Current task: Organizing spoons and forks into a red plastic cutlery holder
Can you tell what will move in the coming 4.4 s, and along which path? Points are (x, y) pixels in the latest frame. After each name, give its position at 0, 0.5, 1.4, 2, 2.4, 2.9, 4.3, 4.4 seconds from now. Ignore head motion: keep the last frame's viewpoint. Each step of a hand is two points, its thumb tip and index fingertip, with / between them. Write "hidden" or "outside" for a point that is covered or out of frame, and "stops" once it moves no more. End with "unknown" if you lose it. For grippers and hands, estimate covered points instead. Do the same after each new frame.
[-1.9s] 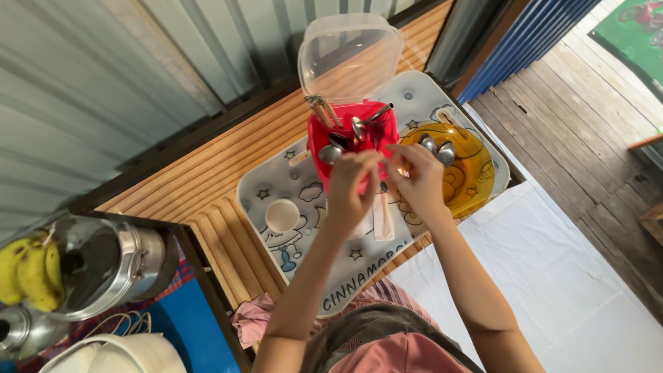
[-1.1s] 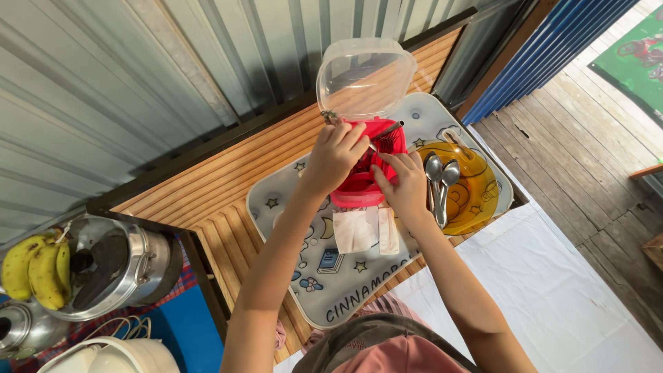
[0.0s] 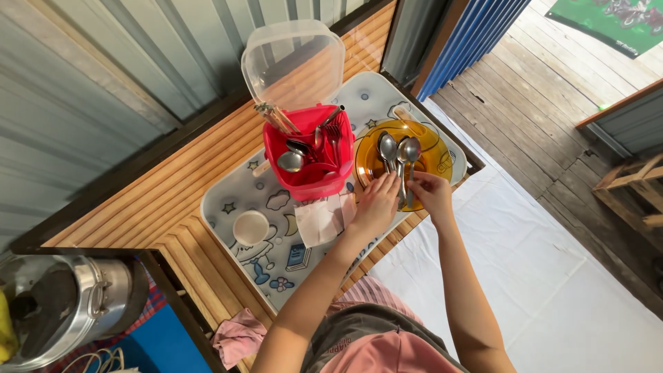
steel spoon: (318, 139) (318, 139) hidden hidden (307, 157) (328, 140) (394, 165) (393, 166)
left hand: (398, 199)/(398, 179) (397, 205)/(394, 182) (298, 171)/(307, 150) (304, 142)/(306, 136) (299, 149)/(298, 147) (310, 145)/(312, 134) (394, 203)/(393, 183) (393, 202)/(392, 184)
right hand: (409, 182)/(409, 173) (400, 182)/(402, 173) (333, 171)/(328, 158) (317, 168)/(319, 149) (311, 165)/(316, 149) (317, 155)/(323, 147) (398, 174)/(401, 164) (396, 174)/(400, 165)

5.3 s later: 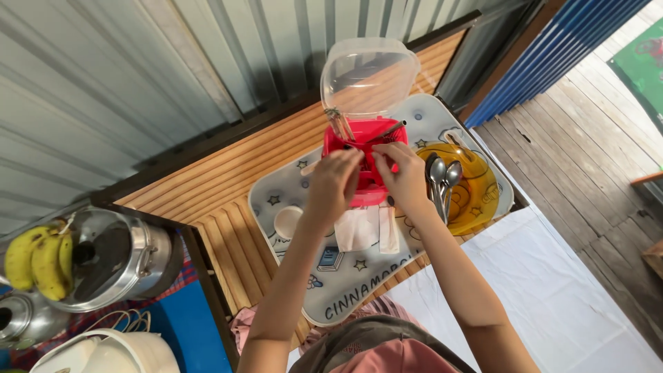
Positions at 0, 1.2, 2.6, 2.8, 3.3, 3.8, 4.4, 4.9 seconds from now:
steel spoon: hidden (372, 152) (442, 189) (441, 188) hidden hidden hidden hidden
steel spoon: hidden hidden (355, 152) (355, 152) (355, 152) (353, 151) (360, 143) (406, 173)
left hand: (358, 171)/(361, 153) (362, 154)/(370, 144) (443, 225)/(444, 206) (440, 223)/(440, 204) (427, 215)/(430, 190) (345, 146)/(347, 134) (348, 142)/(352, 130) (393, 173)/(398, 161)
right hand: (377, 155)/(376, 148) (370, 162)/(373, 154) (445, 207)/(451, 197) (443, 202)/(449, 192) (435, 179)/(438, 172) (366, 160)/(368, 151) (365, 159)/(368, 146) (410, 188)/(410, 180)

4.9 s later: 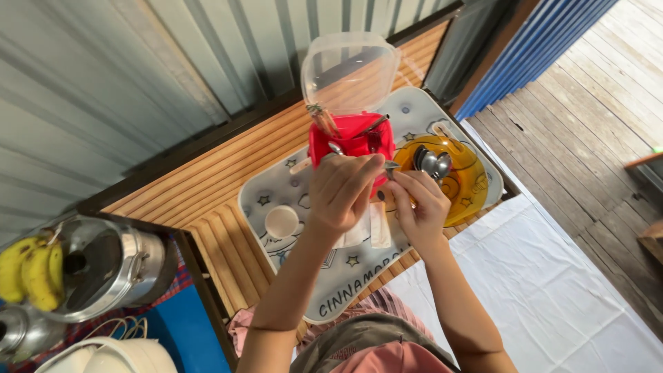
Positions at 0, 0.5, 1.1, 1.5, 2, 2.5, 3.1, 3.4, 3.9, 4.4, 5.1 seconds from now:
steel spoon: (390, 168) (435, 179) (432, 180) (431, 174) hidden hidden hidden hidden hidden hidden hidden
steel spoon: hidden (338, 148) (338, 148) (338, 148) (334, 148) (330, 148) (341, 143) (370, 152) (457, 169) (447, 180) (447, 178)
left hand: (374, 169)/(378, 157) (426, 201)/(431, 190) (425, 208)/(426, 197) (424, 200)/(428, 186) (324, 155)/(333, 139) (323, 145)/(327, 145) (327, 146)/(334, 130) (360, 166)/(361, 155) (437, 206)/(437, 181) (433, 216)/(438, 199) (428, 214)/(428, 195)
right hand: (395, 183)/(394, 175) (439, 192)/(441, 187) (433, 191)/(438, 185) (440, 179)/(440, 173) (349, 163)/(349, 146) (350, 161)/(347, 148) (345, 155)/(346, 147) (375, 155)/(376, 148) (449, 190)/(448, 182) (440, 196)/(445, 187) (443, 195)/(443, 187)

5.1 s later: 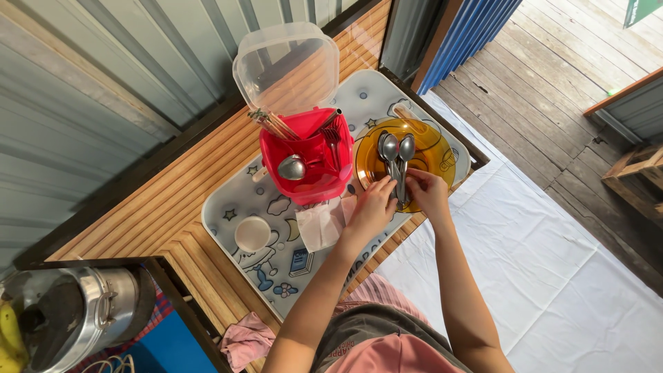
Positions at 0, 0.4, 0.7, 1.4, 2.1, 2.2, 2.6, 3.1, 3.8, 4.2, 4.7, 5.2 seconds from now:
steel spoon: (291, 168) (291, 168) (291, 168) (293, 165) (289, 170) (302, 170) (400, 160) (392, 164) (386, 160) stops
left hand: (396, 200)/(394, 181) (395, 201)/(393, 181) (367, 203)/(366, 182) (274, 180)/(280, 160) (271, 182)/(266, 173) (282, 185)/(278, 176) (388, 190)/(388, 166) (392, 201)/(386, 182) (385, 205)/(387, 186) (276, 177)/(276, 159) (274, 179)/(280, 160) (279, 171)/(283, 158)
right hand: (409, 178)/(408, 170) (409, 175)/(411, 167) (374, 165)/(375, 154) (297, 180)/(294, 160) (300, 175)/(297, 166) (312, 177)/(308, 168) (398, 187)/(400, 177) (401, 183)/(401, 174) (392, 171)/(389, 163) (309, 180)/(303, 168) (298, 176)/(295, 159) (297, 177)/(296, 155)

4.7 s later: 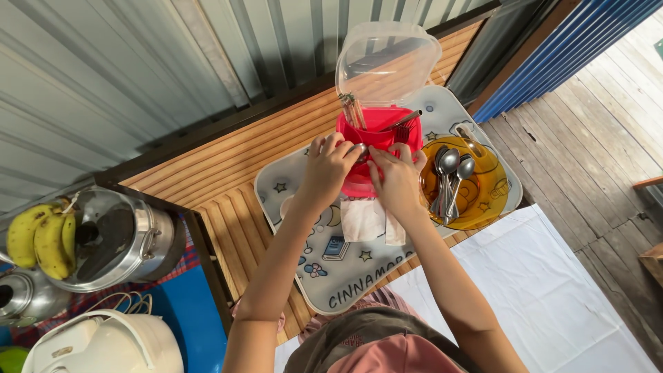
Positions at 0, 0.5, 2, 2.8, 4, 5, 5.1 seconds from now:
round steel spoon: (360, 152) (363, 151) (462, 174) (452, 172) (452, 172) hidden hidden
large steel spoon: hidden hidden (361, 148) (361, 148) (365, 147) (489, 170) (484, 173)
left hand: (347, 161)/(358, 145) (355, 155)/(362, 143) (456, 208)/(459, 185) (450, 208)/(457, 195) (352, 150)/(359, 136) (449, 208)/(451, 183) (441, 208)/(445, 185)
right hand: (370, 164)/(371, 148) (370, 165)/(374, 144) (460, 193)/(461, 185) (465, 180)/(467, 175) (373, 164)/(372, 143) (470, 190)/(471, 180) (464, 192)/(466, 183)

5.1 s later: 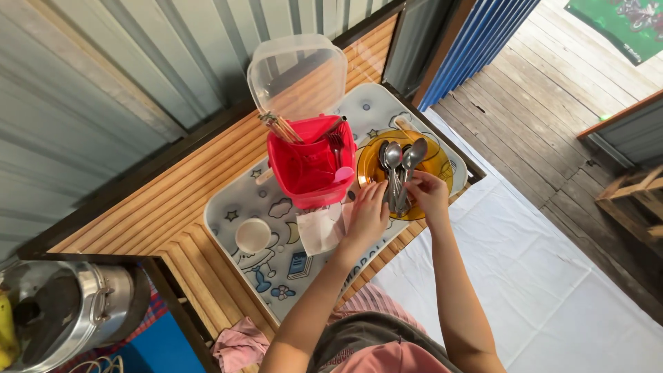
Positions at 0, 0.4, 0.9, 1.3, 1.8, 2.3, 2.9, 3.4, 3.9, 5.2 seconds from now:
large steel spoon: (412, 164) (394, 168) (386, 158) (386, 158) hidden hidden hidden hidden hidden hidden
steel fork: hidden hidden hidden hidden hidden (336, 146) (338, 149) (343, 146) (354, 142) (424, 176)
bunch of steel forks: (336, 144) (336, 144) (336, 144) (336, 144) (336, 144) (338, 149) (336, 152) (337, 152) (336, 154) (338, 162)
left hand: (386, 204)/(384, 180) (386, 202)/(385, 181) (385, 203)/(384, 183) (334, 184)/(334, 167) (320, 158)/(316, 138) (329, 158)/(326, 139) (335, 157)/(337, 145) (342, 159)/(337, 145) (337, 158)/(338, 150) (344, 165)/(341, 155)
right hand: (407, 182)/(407, 173) (395, 182)/(399, 169) (401, 175)/(401, 167) (366, 165)/(366, 154) (327, 143)/(336, 113) (337, 151)/(335, 135) (351, 148)/(348, 144) (349, 147)/(346, 137) (349, 146)/(353, 140) (420, 171)/(434, 158)

